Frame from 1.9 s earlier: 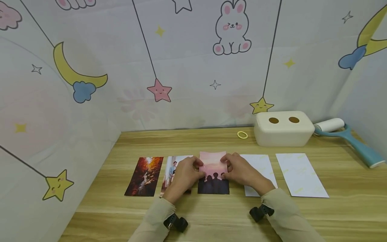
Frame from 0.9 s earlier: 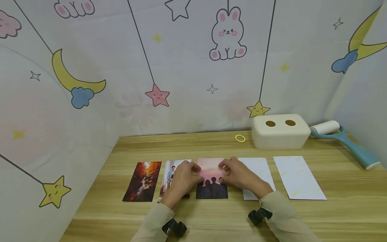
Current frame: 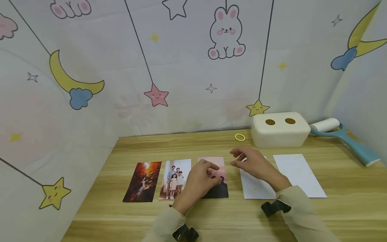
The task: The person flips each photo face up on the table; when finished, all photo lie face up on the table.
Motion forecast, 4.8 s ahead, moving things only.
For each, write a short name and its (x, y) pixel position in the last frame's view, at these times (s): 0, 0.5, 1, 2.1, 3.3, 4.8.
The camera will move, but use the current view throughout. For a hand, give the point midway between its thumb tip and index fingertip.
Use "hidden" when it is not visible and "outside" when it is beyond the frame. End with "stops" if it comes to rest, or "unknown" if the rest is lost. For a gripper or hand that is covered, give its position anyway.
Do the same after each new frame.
blue sunset photo: (257, 178) (257, 178) (257, 178) (259, 176) (257, 172) (251, 173)
left hand: (216, 173) (238, 174) (248, 181) (248, 187) (246, 185) (244, 166)
right hand: (227, 157) (249, 153) (259, 155) (262, 161) (265, 168) (251, 168)

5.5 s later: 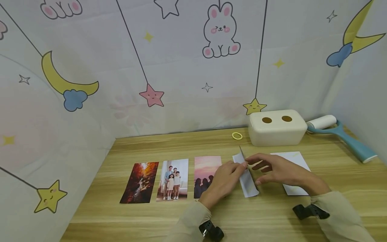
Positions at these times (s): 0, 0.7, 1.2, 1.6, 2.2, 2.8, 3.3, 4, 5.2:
blue sunset photo: (248, 172) (247, 171) (246, 169) (246, 166) (246, 162) (247, 161) (248, 160) (248, 163) (248, 172)
left hand: (241, 165) (241, 165) (239, 164) (237, 163) (233, 161) (233, 160) (230, 156) (229, 160) (229, 168)
right hand: (245, 170) (245, 170) (244, 169) (245, 166) (248, 160) (251, 158) (252, 156) (253, 158) (253, 166)

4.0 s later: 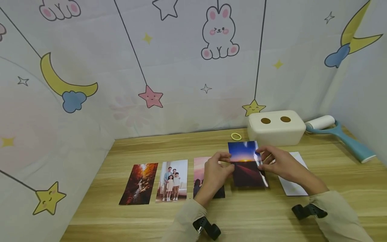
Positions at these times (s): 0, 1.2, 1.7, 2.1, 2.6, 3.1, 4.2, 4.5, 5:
blue sunset photo: (247, 164) (247, 172) stops
left hand: (228, 161) (228, 168) (228, 170) (229, 171) (229, 172) (229, 172) (273, 177) (282, 178) (286, 183)
right hand: (252, 159) (252, 167) (251, 169) (251, 170) (251, 172) (252, 173) (285, 157) (290, 159) (293, 161)

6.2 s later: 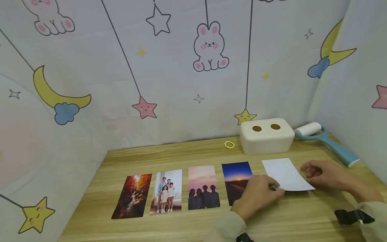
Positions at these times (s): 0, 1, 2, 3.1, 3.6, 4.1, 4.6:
photo of group outside a building: (287, 175) (285, 176) (276, 178) (275, 171) (277, 170) (278, 172) (276, 177)
left hand: (277, 188) (276, 189) (274, 173) (267, 173) (265, 174) (259, 166) (257, 172)
right hand: (299, 174) (295, 170) (278, 173) (277, 164) (280, 164) (280, 163) (279, 167)

